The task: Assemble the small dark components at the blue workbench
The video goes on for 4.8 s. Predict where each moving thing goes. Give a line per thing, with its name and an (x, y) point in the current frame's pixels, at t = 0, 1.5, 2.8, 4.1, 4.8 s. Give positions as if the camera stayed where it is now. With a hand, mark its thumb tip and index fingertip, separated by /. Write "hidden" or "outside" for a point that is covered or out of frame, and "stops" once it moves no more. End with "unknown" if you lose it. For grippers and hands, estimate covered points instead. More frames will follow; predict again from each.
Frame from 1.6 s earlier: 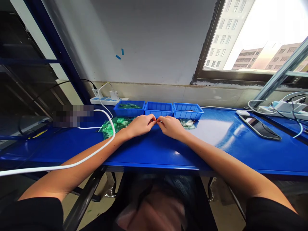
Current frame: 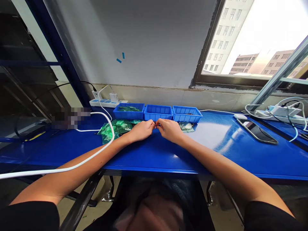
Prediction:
small dark component: (155, 124) (157, 124) (155, 124) (171, 107) (183, 109)
left hand: (153, 124)/(153, 130) (155, 126)/(154, 128) (156, 129)/(153, 128) (156, 135)/(155, 133) (157, 141)/(159, 136)
right hand: (158, 126)/(156, 126) (157, 124)/(156, 125) (157, 125)/(156, 127) (174, 108)/(171, 108) (185, 110)/(183, 110)

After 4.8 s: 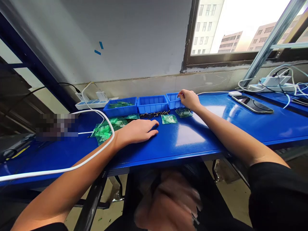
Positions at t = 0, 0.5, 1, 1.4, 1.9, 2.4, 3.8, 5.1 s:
translucent green bag of pale parts: (183, 112) (183, 112) (183, 113) (178, 107) (159, 110) (158, 112) (150, 107) (154, 111)
left hand: (157, 132)/(158, 126) (157, 133)/(159, 128) (158, 133)/(159, 128) (158, 134)/(159, 128) (158, 116)/(151, 109) (156, 116)/(156, 108) (146, 107)/(147, 104) (149, 117)/(152, 114)
right hand: (180, 95)/(178, 97) (183, 91)/(182, 92) (181, 113)/(180, 109) (182, 101)/(174, 99) (164, 103)/(156, 104) (166, 110)/(164, 108) (169, 103)/(165, 102) (153, 111)/(148, 106)

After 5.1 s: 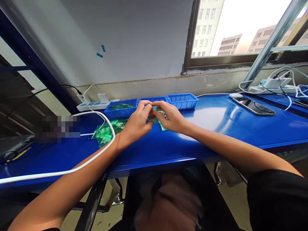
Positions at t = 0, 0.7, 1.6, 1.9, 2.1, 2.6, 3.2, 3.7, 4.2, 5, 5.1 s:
translucent green bag of pale parts: (155, 113) (154, 113) (156, 114) (157, 114) (157, 115) (157, 115) (156, 118) (156, 119) (156, 118) (161, 115) (161, 115)
left hand: (150, 119)/(153, 116) (152, 112)/(150, 104) (152, 114)/(152, 116) (152, 116)/(152, 118) (152, 116)/(152, 119) (153, 116)/(152, 120) (148, 119)/(149, 121) (149, 120)/(151, 122) (149, 119)/(151, 120) (158, 125)/(156, 124) (159, 125)/(156, 125)
right hand: (154, 113)/(148, 108) (157, 114)/(147, 104) (153, 117)/(156, 118) (154, 118)/(156, 119) (154, 118)/(156, 119) (154, 119)/(155, 119) (153, 122)/(155, 122) (154, 123)/(155, 123) (154, 123)/(155, 123) (163, 116)/(156, 113) (162, 117)/(156, 112)

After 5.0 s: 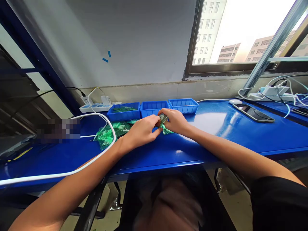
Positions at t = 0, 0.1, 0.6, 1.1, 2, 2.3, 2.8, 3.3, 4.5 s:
translucent green bag of pale parts: (163, 119) (163, 119) (158, 120) (155, 122) (155, 124) (153, 120) (159, 114) (158, 112) (156, 115)
left hand: (160, 129)/(158, 128) (161, 129)/(158, 129) (152, 124)/(151, 124) (155, 126)/(153, 126) (158, 127)/(155, 126) (153, 122)/(153, 118) (159, 124)/(157, 124) (155, 118)/(150, 120) (157, 116)/(155, 114)
right hand: (164, 120)/(157, 116) (164, 121)/(158, 116) (156, 122)/(153, 121) (155, 122)/(155, 125) (158, 122)/(158, 126) (159, 121)/(154, 118) (164, 111)/(162, 99) (162, 111)/(160, 100) (161, 117)/(158, 117)

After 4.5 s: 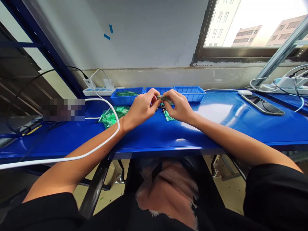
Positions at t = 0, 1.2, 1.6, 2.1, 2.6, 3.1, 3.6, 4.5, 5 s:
translucent green bag of pale parts: (161, 99) (133, 90) (133, 92) stops
left hand: (161, 101)/(160, 99) (128, 89)/(127, 88) (130, 88)/(131, 86) (155, 105)/(155, 112) (160, 117)/(163, 120) (162, 121)/(161, 123) (161, 122)/(160, 121) (159, 122)/(159, 118) (162, 118)/(158, 116)
right hand: (165, 102)/(162, 102) (158, 112)/(153, 99) (158, 114)/(152, 103) (166, 108)/(164, 100) (172, 122)/(164, 107) (168, 126)/(159, 111) (169, 123)/(159, 106) (168, 119)/(161, 109) (165, 110)/(156, 107)

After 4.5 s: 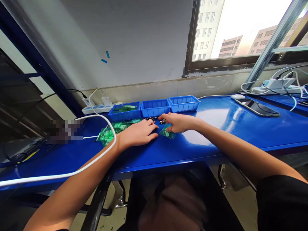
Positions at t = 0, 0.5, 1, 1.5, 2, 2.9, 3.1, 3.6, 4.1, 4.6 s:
small green plastic parts bag: (167, 132) (164, 125) (162, 124) (163, 116) (160, 118) (162, 118) (163, 118) (164, 118) (165, 118) (162, 120)
left hand: (157, 135)/(157, 130) (160, 131)/(156, 129) (160, 131)/(156, 128) (160, 129)/(155, 127) (159, 129)/(155, 126) (154, 120)/(153, 127) (155, 117)/(153, 126) (155, 116)/(155, 122) (153, 116)/(153, 120) (156, 125)/(155, 128)
right hand: (167, 131)/(159, 121) (163, 123)/(154, 120) (162, 123)/(154, 121) (163, 115)/(156, 110) (162, 117)/(154, 113) (160, 119)/(155, 113) (161, 119)/(158, 118) (158, 117)/(156, 113) (161, 115)/(157, 115) (160, 121)/(156, 121)

